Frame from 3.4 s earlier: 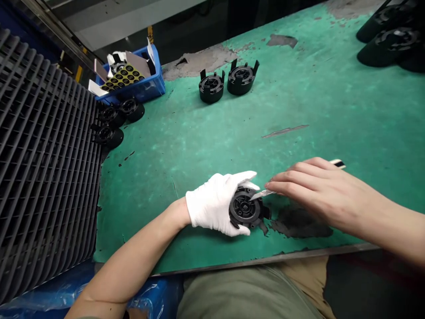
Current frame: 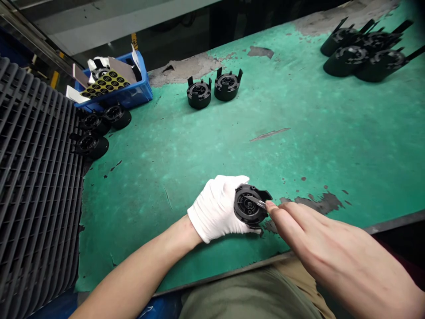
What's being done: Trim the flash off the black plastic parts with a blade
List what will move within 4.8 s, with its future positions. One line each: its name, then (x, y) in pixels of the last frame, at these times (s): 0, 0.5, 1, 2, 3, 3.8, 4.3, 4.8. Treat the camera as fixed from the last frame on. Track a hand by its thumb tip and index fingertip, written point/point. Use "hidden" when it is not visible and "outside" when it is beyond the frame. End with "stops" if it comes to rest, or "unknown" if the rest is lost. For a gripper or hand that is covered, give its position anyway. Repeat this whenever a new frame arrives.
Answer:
round black plastic part with prongs: (250, 206) (253, 210) (255, 212) (254, 209) (255, 218) stops
metal trimming knife: (279, 215) (278, 220) (282, 220) hidden (297, 185) (291, 183) (290, 178) (284, 176)
left hand: (270, 241)/(249, 187) (267, 243)/(248, 184) (271, 241)/(251, 198) (267, 233)/(249, 179) (265, 250)/(268, 182) (260, 249)/(266, 183) (267, 252)/(265, 183) (266, 250)/(268, 188)
right hand: (301, 224)/(268, 218) (272, 227)/(265, 212) (296, 231)/(260, 200) unknown

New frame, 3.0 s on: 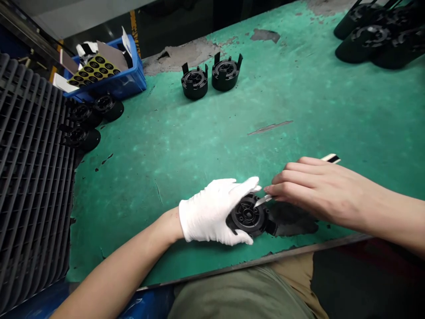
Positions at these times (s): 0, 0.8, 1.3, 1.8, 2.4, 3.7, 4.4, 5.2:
round black plastic part with prongs: (248, 215) (249, 215) (248, 216) (249, 217) (250, 218) (249, 216) (249, 215) (248, 205)
metal trimming knife: (296, 182) (289, 180) (289, 174) (282, 172) (278, 173) (307, 179) (312, 210) (290, 220)
left hand: (257, 249)/(265, 179) (253, 248)/(263, 180) (258, 252)/(261, 179) (258, 249)/(265, 184) (257, 249)/(264, 183) (259, 254)/(262, 198) (255, 248)/(260, 195) (265, 248)/(241, 188)
right hand: (282, 189)/(270, 197) (278, 186)/(264, 198) (276, 184)/(271, 196) (272, 184)/(274, 196) (270, 183)/(269, 197) (291, 192)/(280, 207) (301, 217)/(292, 211) (279, 224)/(271, 211)

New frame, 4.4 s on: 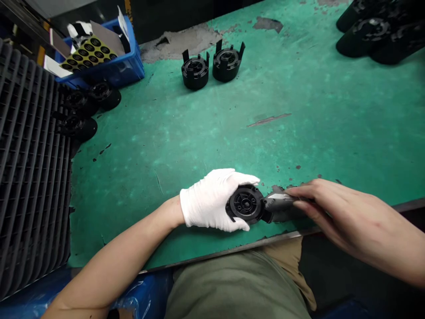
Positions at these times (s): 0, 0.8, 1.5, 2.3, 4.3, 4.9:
round black plastic part with prongs: (246, 204) (245, 195) (246, 196) (247, 192) (247, 196) (246, 195)
metal trimming knife: (305, 197) (284, 207) (284, 206) (295, 206) hidden (304, 200)
left hand: (251, 233)/(257, 185) (260, 233)/(239, 179) (263, 230)/(242, 186) (258, 234)/(232, 191) (253, 225)/(262, 174) (251, 224)/(263, 173)
right hand: (295, 203)/(287, 199) (274, 211)/(267, 199) (283, 213)/(263, 206) (287, 213)/(277, 201) unknown

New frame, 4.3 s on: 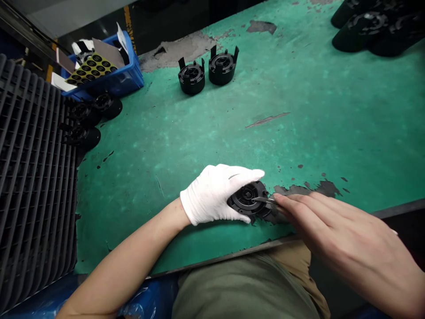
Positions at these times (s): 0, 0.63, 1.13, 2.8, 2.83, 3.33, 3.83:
metal trimming knife: hidden (308, 201) (306, 201) (309, 184) (310, 186) (300, 178) (309, 193)

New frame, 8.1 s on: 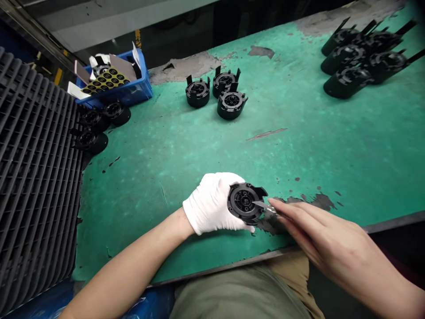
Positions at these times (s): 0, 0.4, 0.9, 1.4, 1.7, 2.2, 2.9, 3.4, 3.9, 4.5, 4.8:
metal trimming knife: (292, 217) (292, 212) (292, 215) (292, 199) (296, 199) (297, 205) (289, 213) (292, 218) (290, 200) (296, 199) (297, 202)
left hand: (262, 238)/(244, 189) (262, 235)/(247, 196) (265, 236)/(247, 196) (243, 249)/(242, 183) (244, 233)/(259, 187) (245, 232)/(259, 189) (246, 232)/(257, 189) (258, 234)/(227, 185) (260, 240)/(238, 190) (263, 241)/(242, 193) (264, 243)/(245, 192)
right hand: (285, 220)/(267, 202) (285, 219)/(266, 203) (291, 222)/(267, 204) (282, 204)/(265, 198) (287, 202)/(261, 198) (284, 209)/(258, 202) (293, 220)/(258, 209) (292, 219)/(273, 206) (280, 205)/(259, 198) (286, 204)/(260, 200) (291, 207)/(261, 199)

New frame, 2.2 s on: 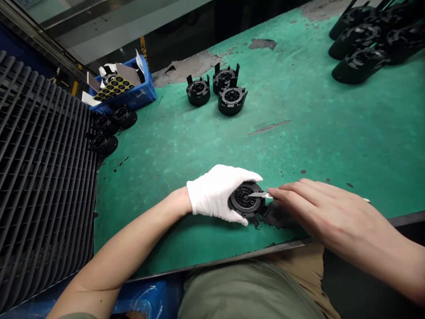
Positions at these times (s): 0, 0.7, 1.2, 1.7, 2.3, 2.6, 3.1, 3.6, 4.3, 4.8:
round black plastic part with prongs: (246, 199) (246, 199) (243, 197) (245, 200) (245, 202) (246, 201) (246, 201) (248, 207) (251, 211) (250, 210)
metal trimming knife: (302, 198) (294, 206) (297, 210) (295, 193) (301, 191) (302, 194) (307, 202) (311, 205) (297, 217) (299, 221)
left hand: (250, 226)/(262, 183) (250, 226)/(261, 183) (263, 228)/(231, 180) (265, 234)/(242, 185) (268, 235)/(246, 188) (269, 236)/(249, 186) (266, 237)/(248, 185) (262, 238)/(239, 176) (253, 238)/(265, 191) (252, 235)/(265, 193)
right hand: (289, 202)/(262, 196) (299, 213)/(261, 202) (298, 212)/(277, 199) (284, 198)/(263, 192) (291, 197)/(264, 194) (296, 200)/(265, 193) (301, 206)/(267, 198) (306, 218)/(281, 198) (299, 221)/(278, 211) (314, 232)/(271, 207)

